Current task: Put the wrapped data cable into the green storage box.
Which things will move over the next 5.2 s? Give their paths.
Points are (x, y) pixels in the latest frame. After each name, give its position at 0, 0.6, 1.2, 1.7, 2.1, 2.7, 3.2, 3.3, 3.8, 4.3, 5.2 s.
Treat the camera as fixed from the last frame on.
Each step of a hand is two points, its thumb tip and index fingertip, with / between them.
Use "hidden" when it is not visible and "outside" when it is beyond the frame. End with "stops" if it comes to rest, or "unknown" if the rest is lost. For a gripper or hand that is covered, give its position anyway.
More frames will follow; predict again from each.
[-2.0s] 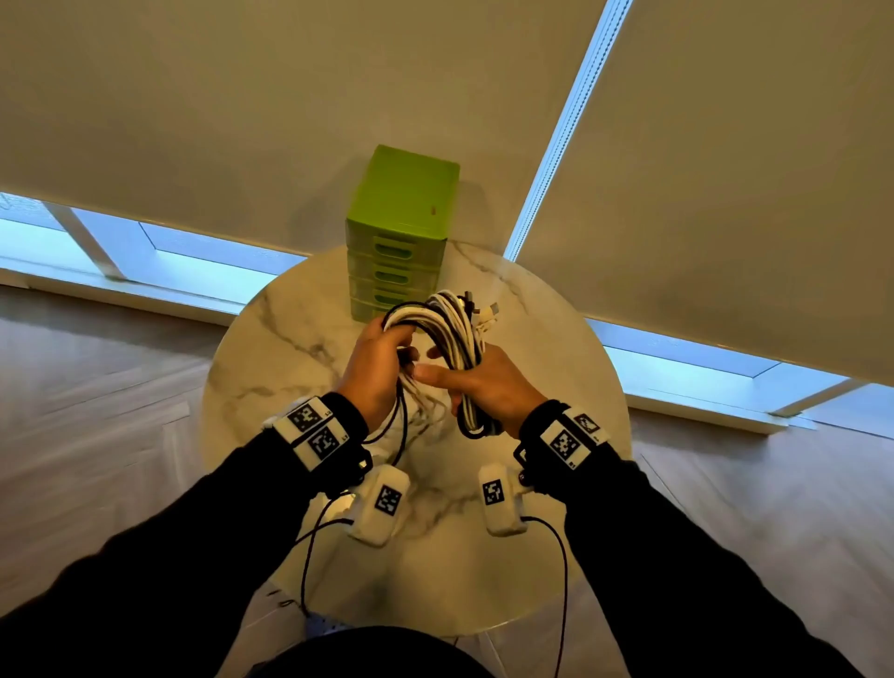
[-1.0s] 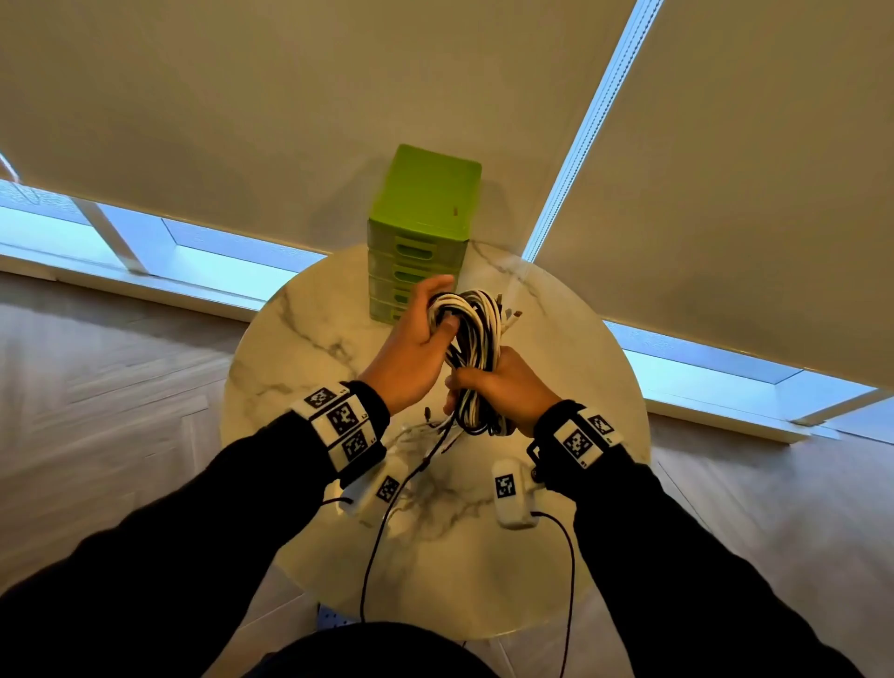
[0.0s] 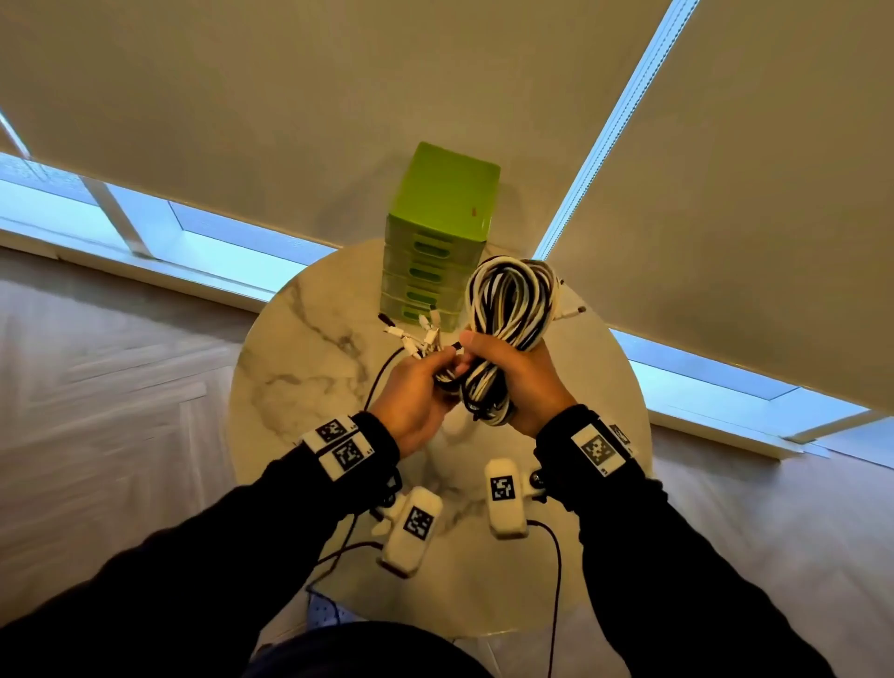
bundle of white and black cables: (501, 333) (459, 341) (473, 367) (485, 384) (497, 391) (502, 397) (487, 395) (487, 395) (554, 361) (534, 382) (493, 376)
left hand: (452, 352)/(468, 360) (419, 341)/(459, 344) (439, 357)/(441, 365) (455, 392)/(460, 392) (455, 392)/(456, 380) (436, 358)/(447, 372) (465, 339)/(494, 348) (471, 338)/(498, 349) (481, 410)/(475, 451) (446, 389)/(401, 390) (470, 283)/(493, 315)
right hand: (466, 337)/(465, 338) (430, 347)/(428, 333) (439, 395)/(437, 374) (449, 414)/(450, 377) (469, 419)/(466, 397) (471, 427)/(469, 406) (462, 418)/(457, 387) (463, 416)/(459, 391) (523, 356)/(516, 363) (507, 403)/(503, 400) (461, 394)/(467, 370)

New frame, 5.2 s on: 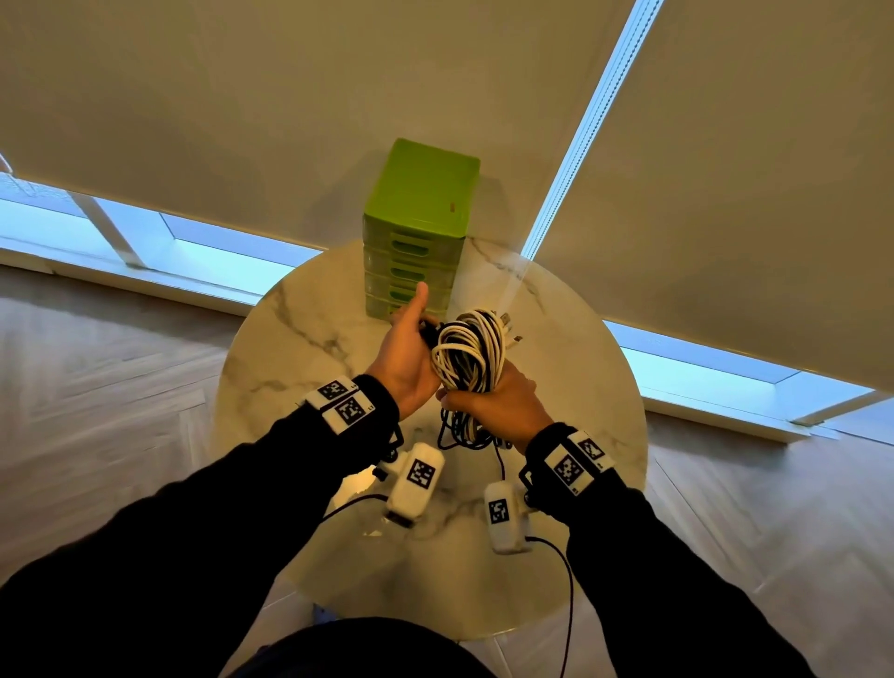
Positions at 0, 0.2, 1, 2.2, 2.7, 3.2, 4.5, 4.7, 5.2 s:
bundle of white and black cables: (471, 376) (484, 368) (494, 353) (474, 364) (515, 349) (458, 369) (454, 370) (456, 373) (440, 406)
translucent drawer with green handle: (390, 310) (390, 310) (390, 310) (390, 310) (390, 310) (390, 310) (402, 309) (400, 321) (384, 357)
left hand: (441, 281)/(468, 313) (424, 288)/(445, 300) (443, 419)/(442, 406) (402, 287)/(450, 307) (461, 391)/(462, 392) (493, 333)/(448, 308) (393, 309)/(407, 311) (390, 333)/(403, 334) (374, 394)/(387, 395)
right hand: (438, 396)/(446, 370) (448, 388)/(448, 372) (448, 381)/(445, 378) (442, 381)/(445, 359) (476, 353)/(481, 355) (430, 398)/(431, 360) (432, 387)/(433, 366) (431, 390)/(435, 376) (416, 427)/(419, 417)

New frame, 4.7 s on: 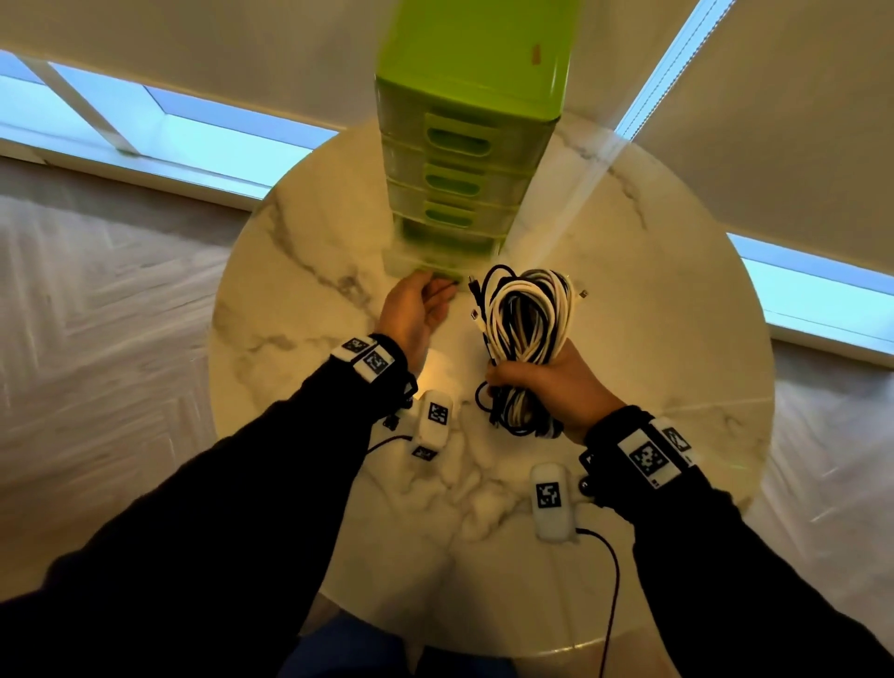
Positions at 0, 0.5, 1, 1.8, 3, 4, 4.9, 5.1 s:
bundle of white and black cables: (525, 348) (503, 409) (465, 324) (413, 278) (427, 284) (420, 292) (421, 263) (425, 263)
translucent drawer with green handle: (441, 256) (418, 316) (420, 322) (411, 307) (425, 311) (416, 314) (424, 280) (428, 282)
left hand: (427, 272)/(446, 273) (407, 362)/(426, 359) (378, 348)/(384, 350) (372, 331)/(378, 290) (442, 268)/(443, 242) (410, 296)/(425, 251) (421, 213)/(391, 174) (420, 213)/(392, 173)
right hand: (488, 373)/(494, 349) (469, 439)/(472, 420) (433, 353)/(439, 337) (374, 272)/(409, 280) (421, 283)/(468, 255) (401, 384)/(434, 270) (414, 326)/(443, 229) (418, 326)/(444, 262)

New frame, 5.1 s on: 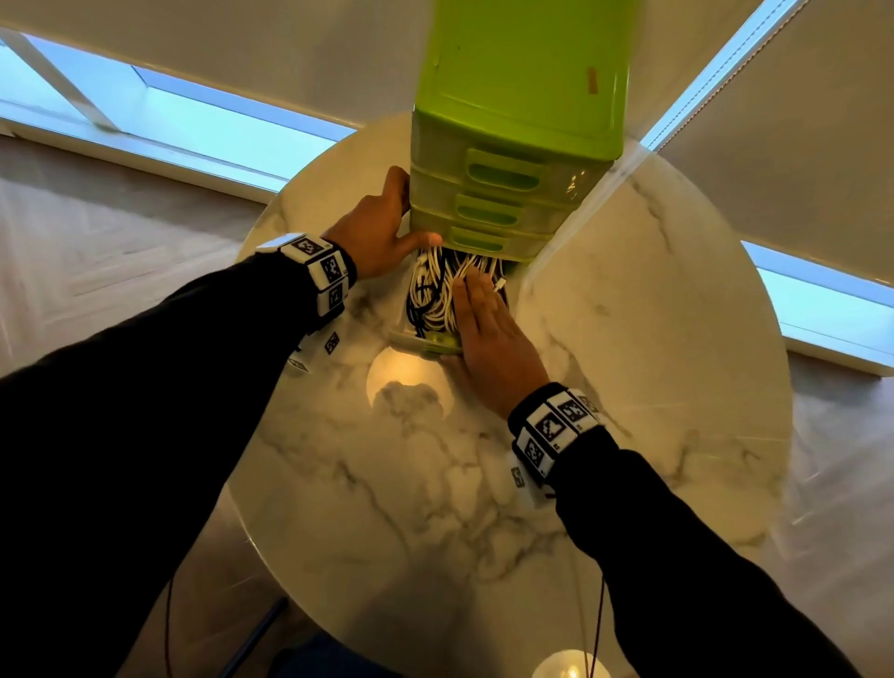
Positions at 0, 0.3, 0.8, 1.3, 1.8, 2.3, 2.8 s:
bundle of white and black cables: (446, 288) (444, 280) (450, 283) (455, 276) (448, 262) (466, 262) (474, 262)
translucent drawer with green handle: (447, 308) (451, 297) (452, 300) (453, 300) (446, 280) (460, 279) (470, 271)
left hand: (443, 234)/(411, 187) (440, 233)/(410, 182) (464, 254)/(416, 190) (462, 274)/(411, 196) (457, 245)/(412, 189) (451, 247)/(413, 190) (446, 266)/(416, 194)
right hand: (437, 355)/(466, 287) (448, 343)/(469, 271) (468, 311)/(476, 271) (455, 311)/(462, 290) (468, 291)/(461, 267) (506, 299)/(491, 276) (500, 279)/(533, 249)

